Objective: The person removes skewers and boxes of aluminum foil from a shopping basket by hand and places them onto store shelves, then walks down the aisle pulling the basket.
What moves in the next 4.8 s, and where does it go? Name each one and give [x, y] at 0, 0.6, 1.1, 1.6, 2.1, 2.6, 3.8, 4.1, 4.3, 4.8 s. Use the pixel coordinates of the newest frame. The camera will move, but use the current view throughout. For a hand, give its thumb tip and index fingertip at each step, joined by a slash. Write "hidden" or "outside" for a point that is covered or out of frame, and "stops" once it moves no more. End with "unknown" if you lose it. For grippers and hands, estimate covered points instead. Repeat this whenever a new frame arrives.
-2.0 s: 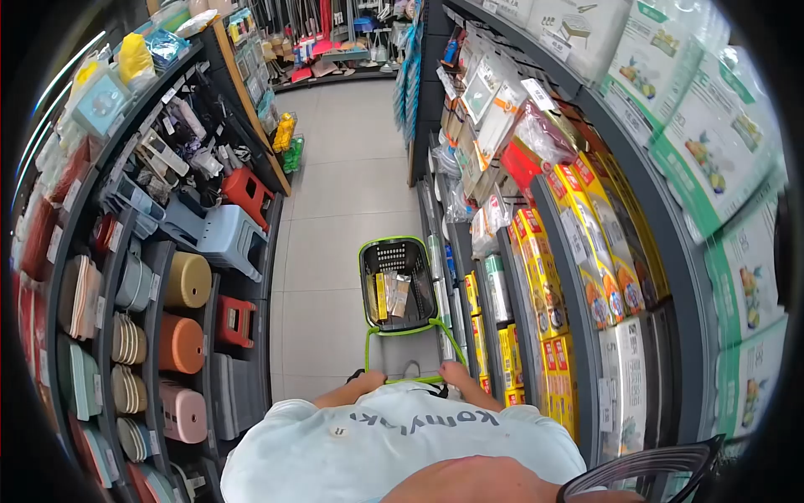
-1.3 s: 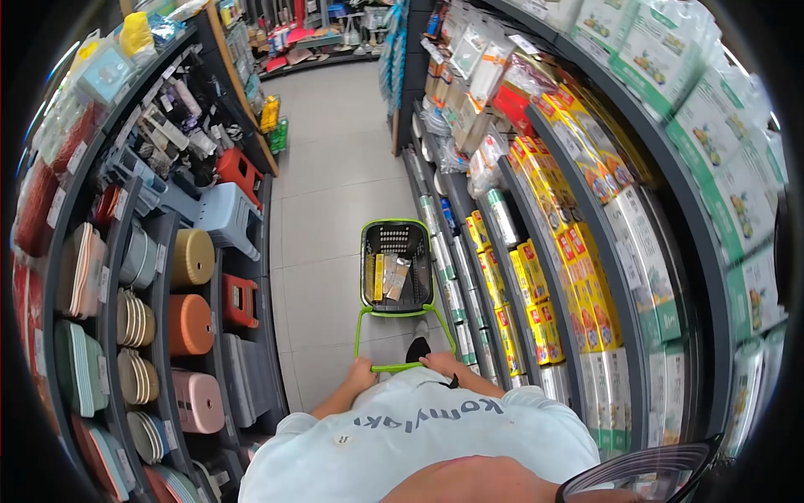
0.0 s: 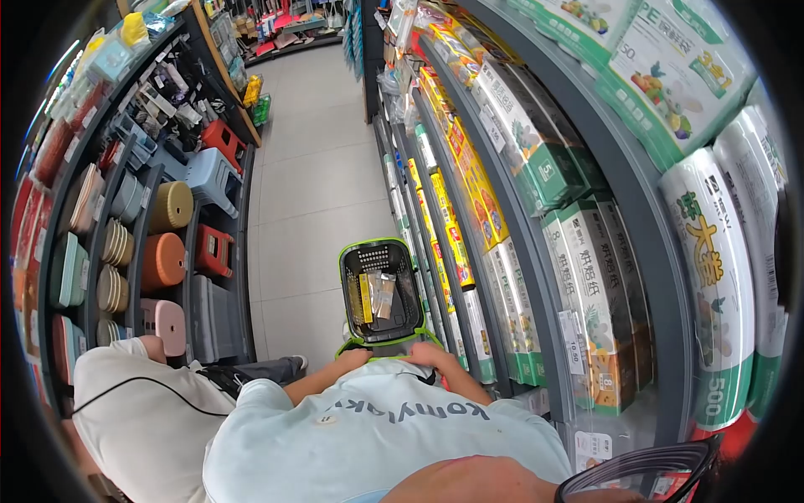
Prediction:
black shopping basket with green handle: [381, 293] [384, 289] [355, 266] [325, 246] [325, 195] [347, 163] [334, 135] [319, 128] [314, 117] [325, 90]
left hand: [370, 363]/[372, 360] [375, 355]/[379, 349] [349, 317]/[349, 310] [316, 291]/[320, 284] [304, 273]/[307, 270] [321, 222]/[323, 222] [322, 160]/[327, 161] [304, 159]/[307, 160] [294, 145]/[299, 146] [299, 130]/[301, 132]
right hand: [401, 361]/[414, 359] [404, 355]/[416, 348] [375, 316]/[390, 314] [342, 285]/[359, 285] [333, 262]/[340, 260] [356, 214]/[360, 216] [345, 150]/[356, 157] [318, 147]/[333, 151] [311, 140]/[326, 143] [316, 125]/[327, 128]

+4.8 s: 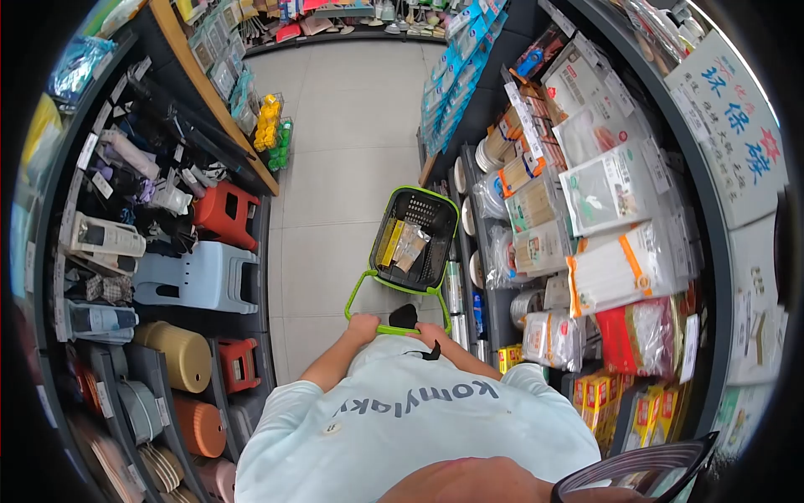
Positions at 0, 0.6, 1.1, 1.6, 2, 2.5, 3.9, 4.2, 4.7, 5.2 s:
black shopping basket with green handle: [412, 241] [425, 212] [425, 200] [409, 181] [407, 174] [411, 190] [411, 205] stops
left hand: [373, 329]/[375, 326] [398, 275]/[398, 275] [409, 227]/[410, 230] [383, 185]/[382, 190] [376, 179]/[377, 182] [386, 191]/[393, 195] [390, 163]/[389, 156] stops
right hand: [405, 336]/[419, 333] [434, 276]/[436, 278] [449, 221]/[457, 228] [425, 182]/[430, 196] [417, 178]/[422, 191] [433, 226]/[437, 226] [412, 206]/[415, 203] [400, 204]/[400, 201] [395, 199]/[395, 199] [391, 201]/[390, 203]

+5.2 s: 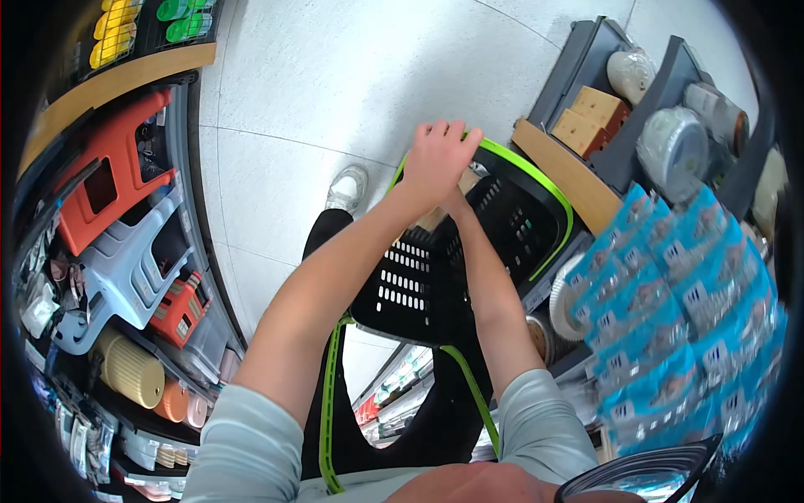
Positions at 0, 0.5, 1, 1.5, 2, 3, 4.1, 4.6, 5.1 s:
black shopping basket with green handle: [455, 239] [453, 256] stops
pack of bamboo skewers with red and green label: [442, 207] [407, 286] [408, 447] outside outside outside [577, 497] outside hidden
left hand: [463, 154]/[472, 136] [412, 306]/[416, 275] [385, 482]/[404, 492] outside outside outside [351, 484]/[346, 476] stops
right hand: [426, 181]/[424, 176] [424, 315]/[422, 316] outside outside outside outside outside outside [405, 474]/[413, 465]

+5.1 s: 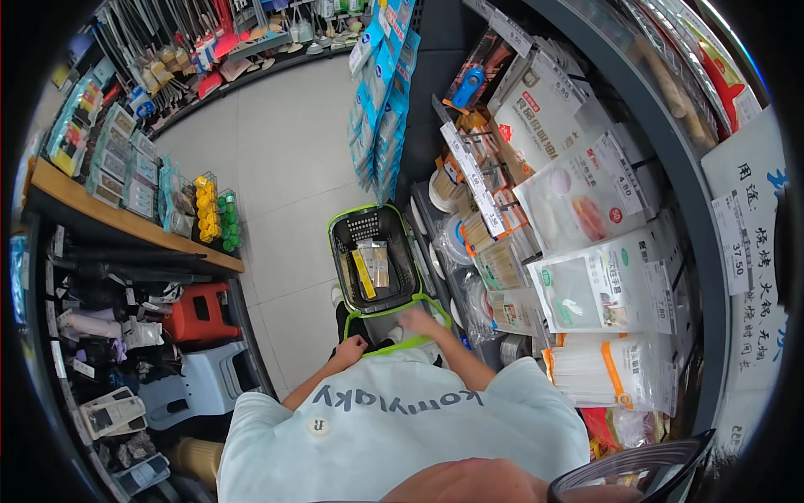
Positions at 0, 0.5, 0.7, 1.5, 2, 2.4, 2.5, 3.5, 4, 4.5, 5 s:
black shopping basket with green handle: [374, 259] [380, 266] [379, 271] [356, 334] [369, 371] [404, 403] [413, 407] [430, 450] [436, 477] [444, 491] [469, 502]
left hand: [366, 344]/[364, 345] [376, 360]/[369, 363] [379, 365]/[369, 371] [359, 436]/[352, 429] [373, 464]/[365, 456] [408, 479]/[401, 472] [425, 484]/[416, 477] outside outside outside outside
right hand: [400, 321]/[404, 316] [436, 332]/[439, 335] [432, 347]/[434, 351] [401, 423]/[410, 420] [415, 453]/[422, 447] [451, 467]/[457, 461] [464, 470]/[469, 464] [473, 486]/[475, 483] outside outside outside

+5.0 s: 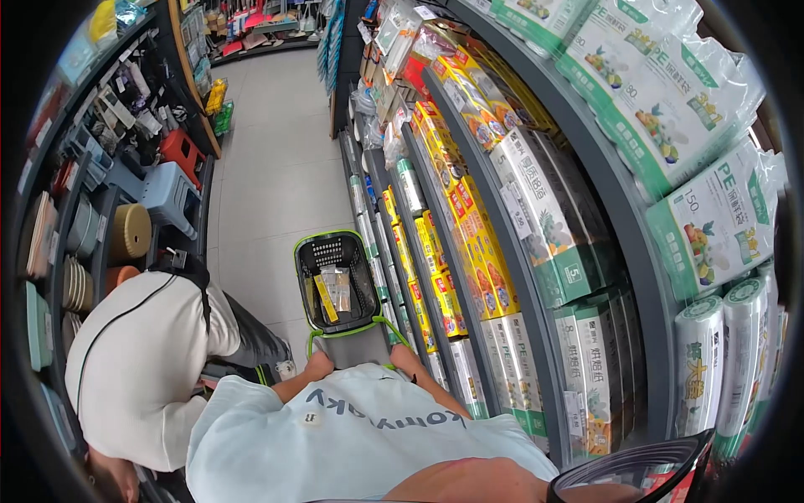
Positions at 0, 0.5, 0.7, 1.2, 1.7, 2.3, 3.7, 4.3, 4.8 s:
black shopping basket with green handle: [337, 283] [355, 290] [353, 281] [328, 245] [305, 222] [307, 171] [300, 83] [308, 72] [307, 72]
left hand: [327, 362]/[325, 361] [342, 363]/[342, 361] [341, 361]/[341, 358] [313, 324]/[312, 322] [274, 283]/[275, 283] [274, 238]/[273, 241] [278, 114]/[270, 117] [293, 82]/[286, 83] [291, 77]/[287, 78]
right hand: [394, 354]/[395, 356] [409, 362]/[408, 364] [403, 360]/[404, 360] [369, 331]/[377, 337] [341, 284]/[350, 287] [332, 228]/[338, 231] [298, 115]/[309, 123] [309, 91]/[316, 97] [314, 83]/[319, 91]

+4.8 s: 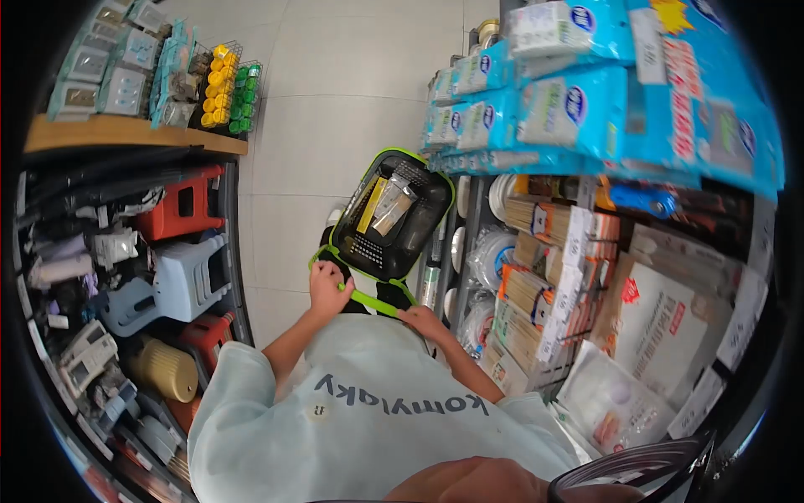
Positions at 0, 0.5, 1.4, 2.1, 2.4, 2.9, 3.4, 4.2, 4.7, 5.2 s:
pack of bamboo skewers with white label: [394, 209] [394, 209] [400, 210] [413, 212] [414, 217] [386, 228] [370, 242] [426, 302] [457, 302] [447, 306]
left hand: [352, 281]/[342, 283] [327, 309]/[330, 302] [381, 166]/[377, 153] [382, 166]/[378, 156] [381, 166]/[377, 156] [382, 163]/[376, 156] [359, 230]/[357, 210] [426, 302]/[419, 305] [354, 327]/[347, 322] [398, 343]/[409, 341]
right hand: [401, 310]/[409, 321] [374, 287]/[384, 293] [403, 195]/[405, 194] [411, 203]/[412, 198] [410, 209]/[407, 210] [400, 213]/[396, 212] [367, 251]/[367, 251] [425, 321]/[431, 310] [470, 333]/[465, 323] [473, 344]/[456, 338]

